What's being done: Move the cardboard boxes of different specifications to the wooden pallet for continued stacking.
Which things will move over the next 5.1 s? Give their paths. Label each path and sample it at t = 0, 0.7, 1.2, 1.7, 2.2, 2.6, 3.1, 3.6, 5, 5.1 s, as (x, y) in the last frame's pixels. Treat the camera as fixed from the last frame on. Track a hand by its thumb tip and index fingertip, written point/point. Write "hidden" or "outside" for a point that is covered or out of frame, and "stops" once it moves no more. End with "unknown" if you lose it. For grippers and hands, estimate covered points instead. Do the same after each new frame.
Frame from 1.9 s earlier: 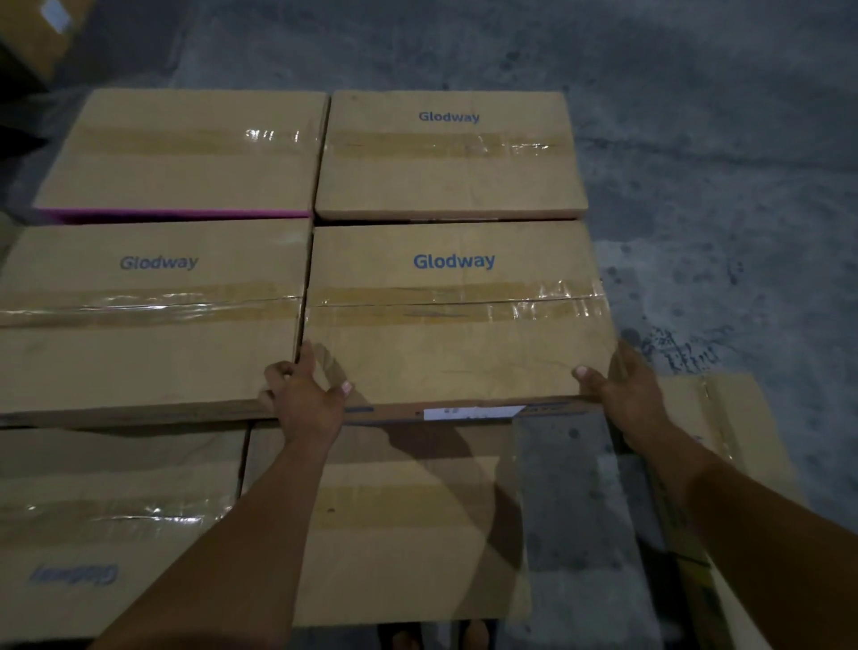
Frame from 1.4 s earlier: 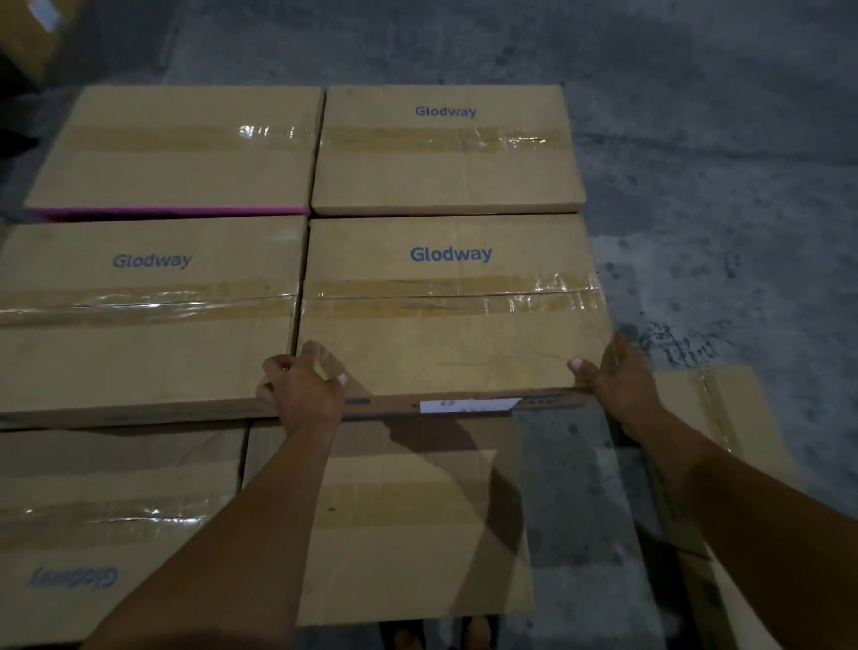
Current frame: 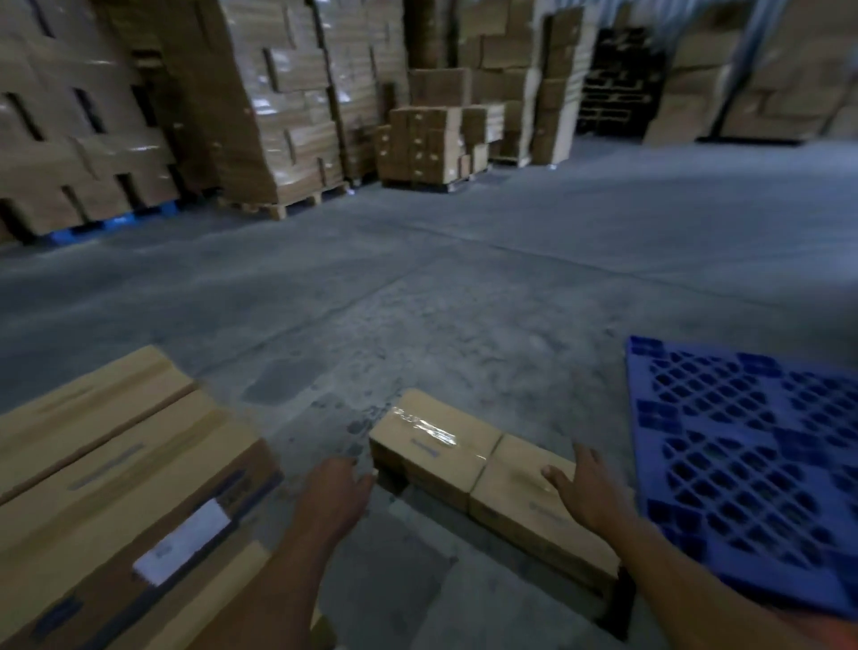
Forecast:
Glodway taped cardboard box: (547, 509) (547, 509) (547, 509) (551, 505) (556, 506) (554, 504) (561, 486) (556, 460) outside outside
left hand: (373, 467)/(362, 462) (548, 457)/(533, 453) (495, 490)/(482, 485) (494, 503)/(474, 488) (500, 503)/(480, 495) (506, 499)/(493, 490) (505, 473)/(486, 451) (483, 474)/(448, 435) unknown
right hand: (544, 461)/(573, 442) (635, 474)/(657, 472) (571, 517)/(593, 519) (578, 551)/(599, 544) (594, 556)/(629, 550) (594, 556)/(638, 558) (624, 502)/(671, 520) (669, 520)/(711, 504) outside outside

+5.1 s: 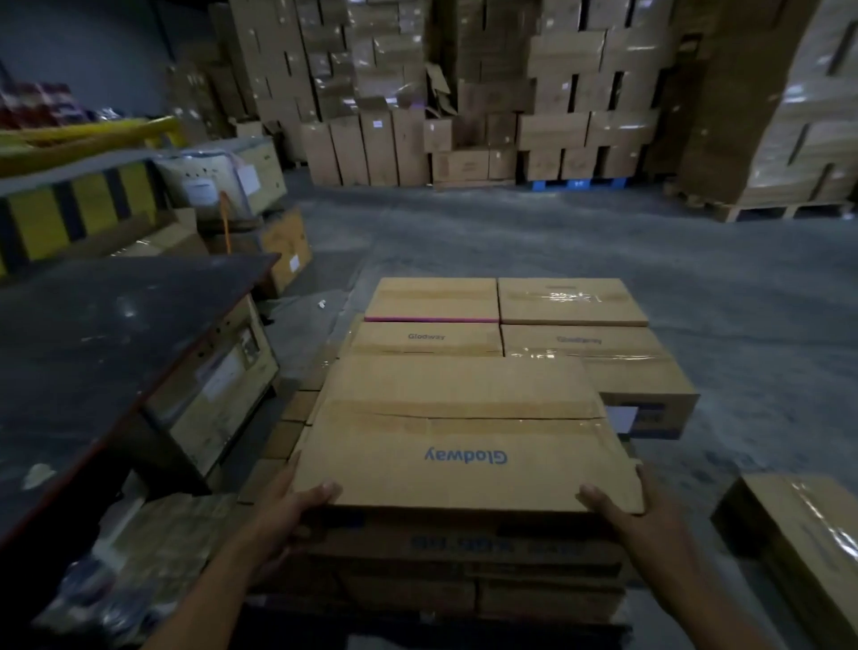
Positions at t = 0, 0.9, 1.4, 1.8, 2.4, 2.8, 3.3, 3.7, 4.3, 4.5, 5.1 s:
Glodway taped cardboard box: (463, 436) (409, 435) (412, 445) (392, 443) stops
Glodway cardboard box with diamond label: (804, 550) (804, 550) (804, 550) (804, 550) (804, 550) (804, 550) (804, 550) (804, 550) (804, 550) (842, 540) outside
left hand: (337, 484)/(325, 453) (313, 471)/(306, 450) (319, 486)/(308, 465) (331, 450)/(314, 434) (526, 350)/(513, 327) outside outside outside (794, 489)/(786, 474) (777, 498)/(766, 477) (790, 480)/(777, 475)
right hand: (578, 481)/(609, 462) (467, 470)/(504, 465) (476, 488)/(511, 479) (477, 453)/(527, 460) (703, 420)/(745, 423) outside outside outside outside outside outside

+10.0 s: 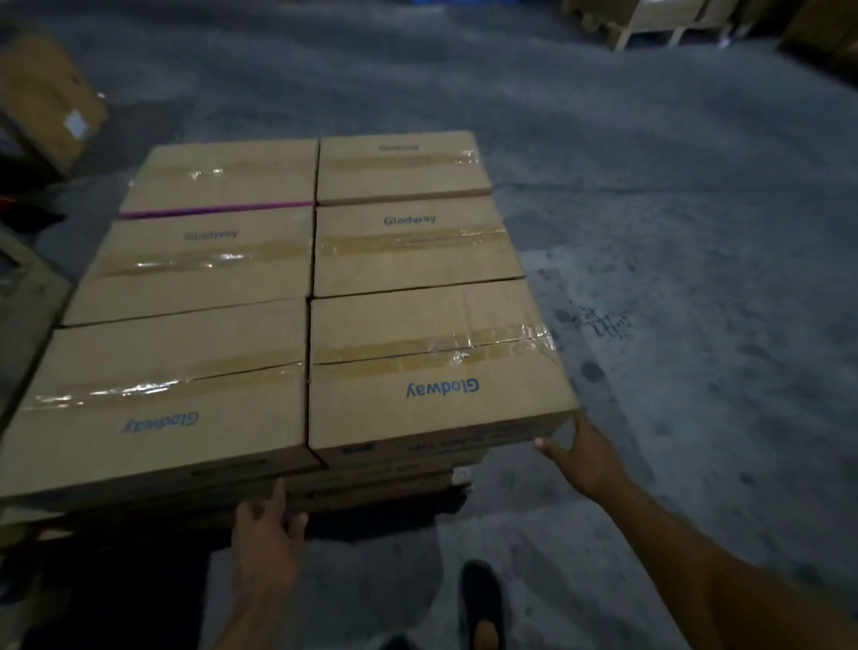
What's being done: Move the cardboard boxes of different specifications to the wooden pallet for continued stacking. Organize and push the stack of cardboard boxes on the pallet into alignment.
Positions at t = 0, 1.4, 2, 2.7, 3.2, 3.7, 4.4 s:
Glodway cardboard box with diamond label: (436, 362) (436, 362) (436, 362) (460, 361) (462, 360) (429, 360) (415, 367)
left hand: (298, 518)/(275, 483) (595, 361)/(558, 387) (651, 331)/(625, 346) (498, 398)/(492, 407) (474, 394)/(460, 400) (465, 394)/(460, 396) (450, 399)/(442, 401)
right hand: (531, 442)/(560, 416) (539, 302)/(504, 284) (611, 313)/(570, 315) (544, 363)/(537, 344) (525, 367)/(527, 350) (480, 371)/(479, 354) (448, 379)/(444, 362)

